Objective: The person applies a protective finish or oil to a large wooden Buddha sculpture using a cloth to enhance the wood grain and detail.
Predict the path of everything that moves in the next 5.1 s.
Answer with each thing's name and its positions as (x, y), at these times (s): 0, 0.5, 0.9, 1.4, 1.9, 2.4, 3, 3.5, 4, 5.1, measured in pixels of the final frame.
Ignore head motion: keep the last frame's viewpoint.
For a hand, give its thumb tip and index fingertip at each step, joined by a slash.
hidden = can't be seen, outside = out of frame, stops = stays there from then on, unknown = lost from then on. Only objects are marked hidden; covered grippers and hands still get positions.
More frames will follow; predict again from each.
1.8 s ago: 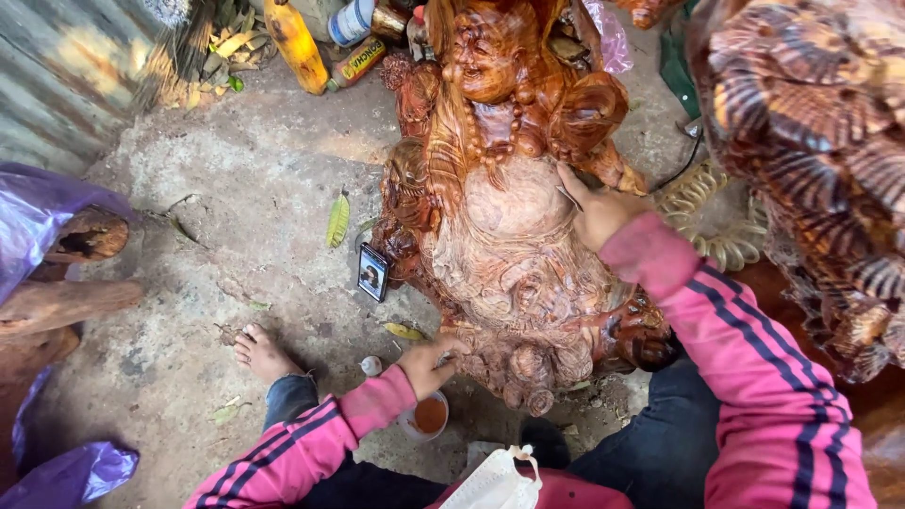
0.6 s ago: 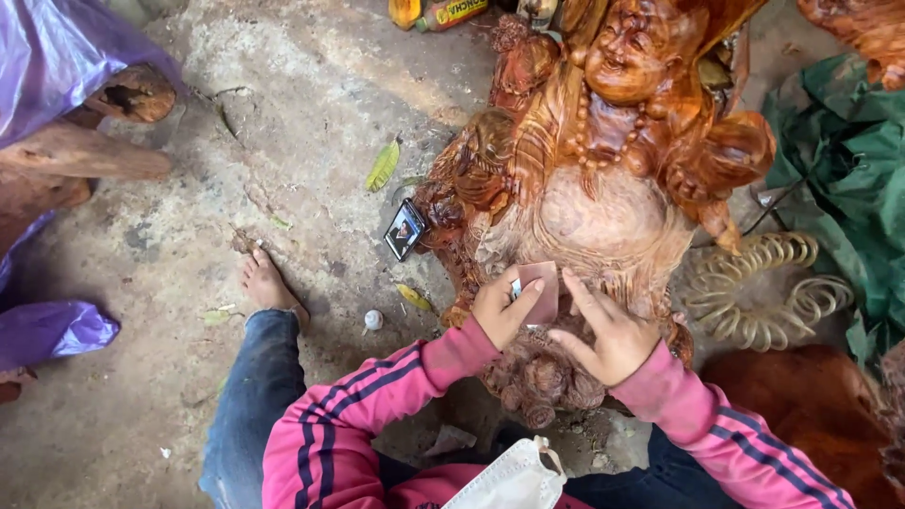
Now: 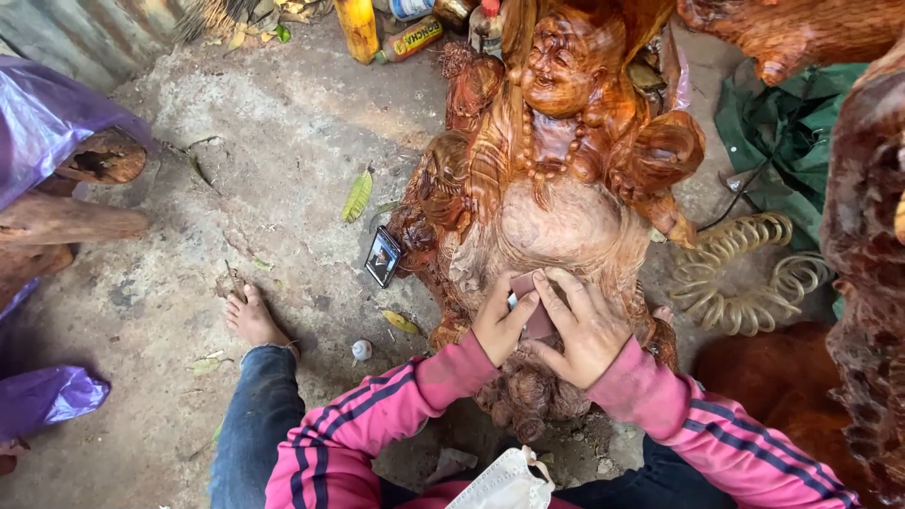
folded piece of sandpaper: (532, 304) (551, 270) (504, 289) (588, 185) (588, 183) (600, 197) (596, 190) (597, 198) (585, 171) (598, 187)
left hand: (536, 293)/(532, 280) (523, 315)/(519, 273) (497, 314)/(487, 294) (471, 326)/(473, 304) (466, 328)/(469, 307) (458, 321)/(462, 303) (459, 326)/(462, 309) (462, 330)/(464, 311) (472, 333)/(474, 318) (474, 337)/(478, 320)
right hand: (532, 346)/(536, 275) (559, 271)/(563, 254) (513, 288)/(513, 290) (576, 194)/(599, 191) (583, 182)/(597, 192) (592, 202)/(610, 206) (583, 189)/(596, 191) (591, 201)/(605, 204) (577, 175)/(589, 177) (585, 191)/(598, 191)

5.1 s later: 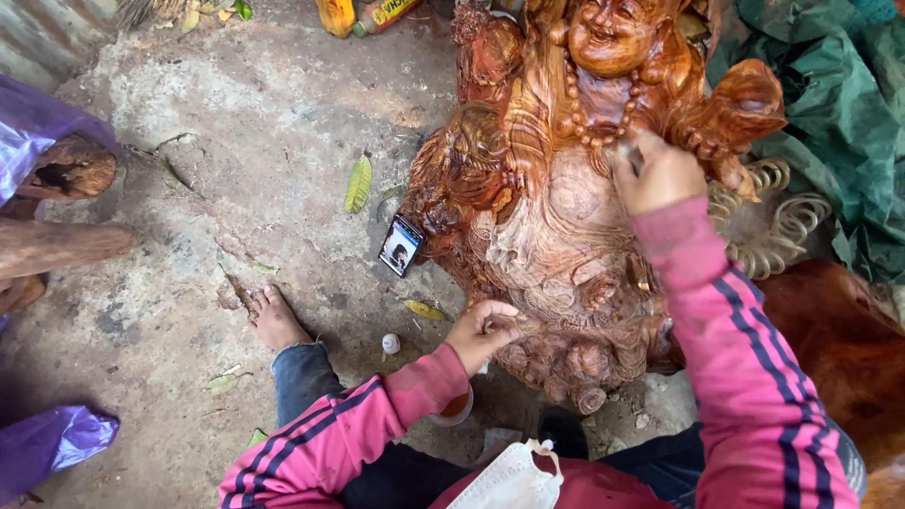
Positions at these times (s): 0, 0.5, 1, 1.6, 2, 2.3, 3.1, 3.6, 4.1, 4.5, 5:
folded piece of sandpaper: (628, 156) (627, 170) (647, 221) (682, 220) hidden hidden hidden hidden hidden hidden hidden
right hand: (615, 162)/(626, 160) (620, 177)/(629, 179) (631, 229)/(634, 208) (671, 218)/(693, 206) (654, 165)/(646, 152) (663, 176)/(655, 158) (654, 170)/(652, 157) (644, 152)/(639, 136) (644, 165)/(635, 146) (649, 165)/(643, 147) (649, 174)/(645, 155)

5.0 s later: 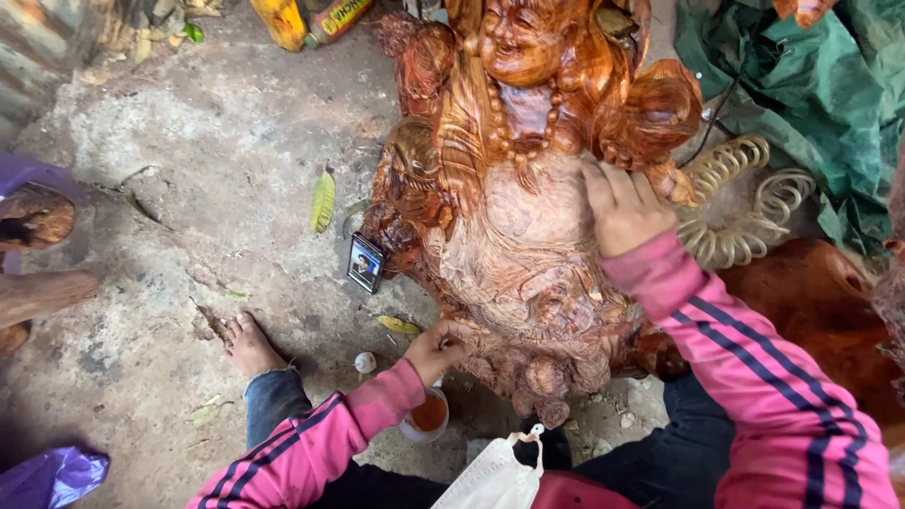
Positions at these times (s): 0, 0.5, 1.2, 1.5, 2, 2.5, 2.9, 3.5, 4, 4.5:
folded piece of sandpaper: hidden hidden hidden hidden hidden hidden hidden (572, 202) (565, 192) (558, 170)
right hand: (595, 189)/(589, 170) (620, 205)/(612, 183) (631, 194)/(616, 179) (624, 180)/(612, 171) (620, 179)/(612, 168) (611, 176)/(609, 171) (608, 177)/(605, 171) (561, 196)/(571, 207) (545, 194)/(574, 210) (551, 167)/(570, 180)

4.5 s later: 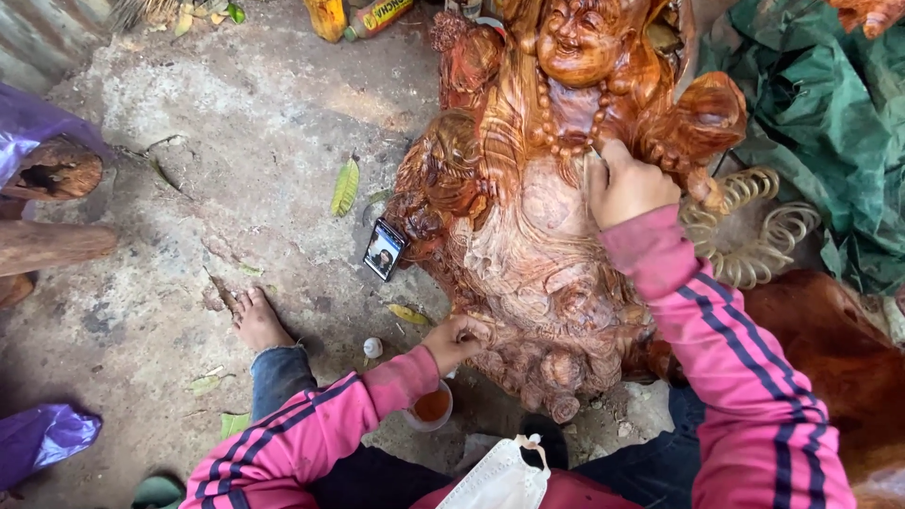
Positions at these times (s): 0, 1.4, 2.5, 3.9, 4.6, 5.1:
folded piece of sandpaper: (594, 165) hidden (636, 176) (613, 185) (642, 243) (684, 241)
left hand: (485, 345)/(486, 332) (606, 310)/(577, 265) (638, 197)/(640, 190) (615, 185)/(618, 175) (628, 261)/(624, 188) (616, 252)/(625, 174)
right hand: (589, 161)/(604, 176) (564, 313)/(558, 281) (558, 341)/(543, 314) (562, 332)/(549, 312) (647, 246)/(638, 239) (681, 238)/(688, 226)

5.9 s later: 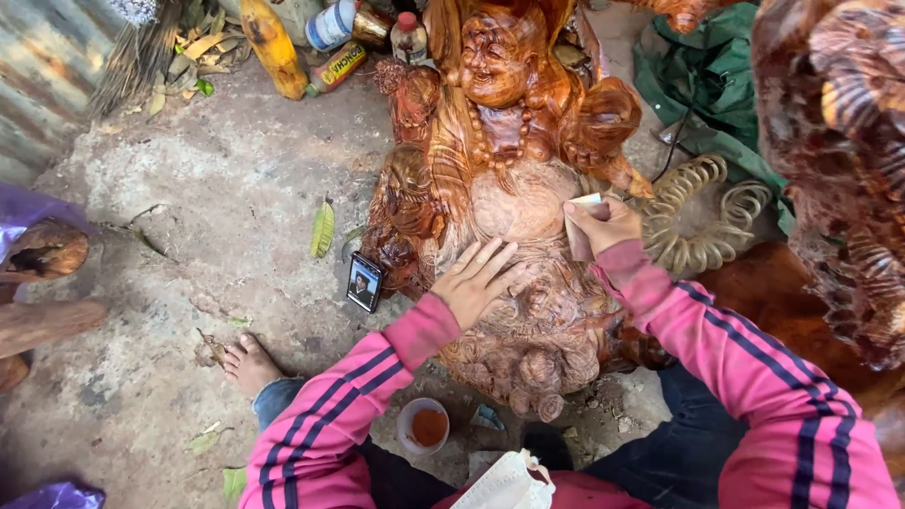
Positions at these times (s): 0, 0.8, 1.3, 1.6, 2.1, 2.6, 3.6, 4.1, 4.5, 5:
folded piece of sandpaper: (584, 223) (577, 229) (581, 204) (582, 212) (581, 204) (578, 229) (636, 280) (613, 286) (613, 284) (588, 250)
left hand: (503, 301)/(524, 265) (496, 315)/(518, 270) (499, 316)/(521, 271) (500, 317)/(521, 271) (499, 315)/(520, 271) (498, 316)/(520, 270) (580, 270)/(582, 216) (554, 268)/(571, 236) (553, 261)/(580, 239) (470, 334)/(495, 310)
right hand: (558, 210)/(577, 217) (557, 206)/(571, 217) (568, 182)/(576, 199) (567, 189)/(580, 200) (560, 186)/(569, 201) (564, 206)/(575, 220) (617, 263)/(631, 261) (587, 274)/(598, 274) (592, 271)/(600, 266) (571, 248)/(574, 244)

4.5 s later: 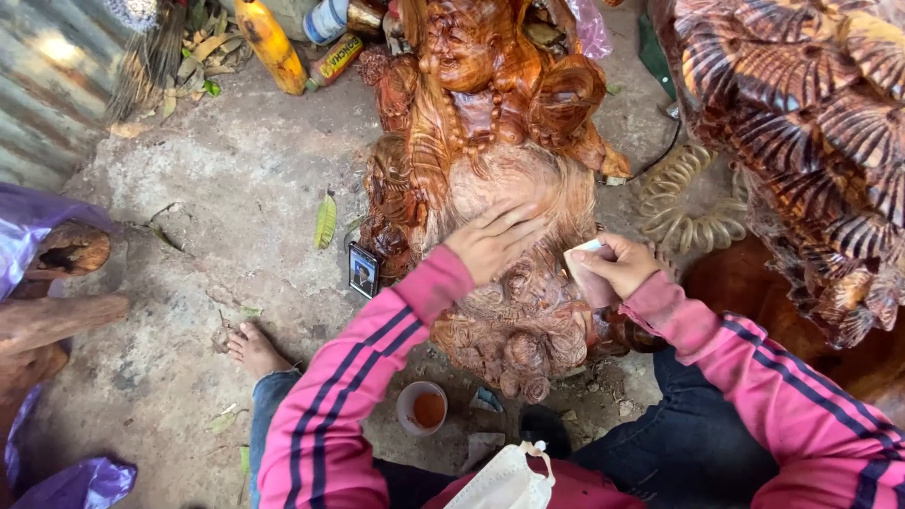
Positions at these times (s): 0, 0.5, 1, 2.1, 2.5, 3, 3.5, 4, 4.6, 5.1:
folded piece of sandpaper: (591, 271) (558, 237) hidden hidden (565, 223) (552, 234) (565, 225) (577, 216) hidden hidden
left hand: (524, 250)/(549, 226) (448, 325)/(469, 301) (448, 309)/(470, 282) (444, 318)/(458, 292) (442, 323)/(457, 293) (443, 320)/(457, 294) stops
right hand: (569, 259)/(578, 253) (542, 236)/(544, 231) (501, 255)/(503, 246) (497, 248)/(500, 239) (559, 219)/(557, 215) (556, 226)/(544, 224) (553, 229)/(545, 228) (563, 212)/(561, 208) (555, 230)/(544, 230) (554, 238)/(540, 229)

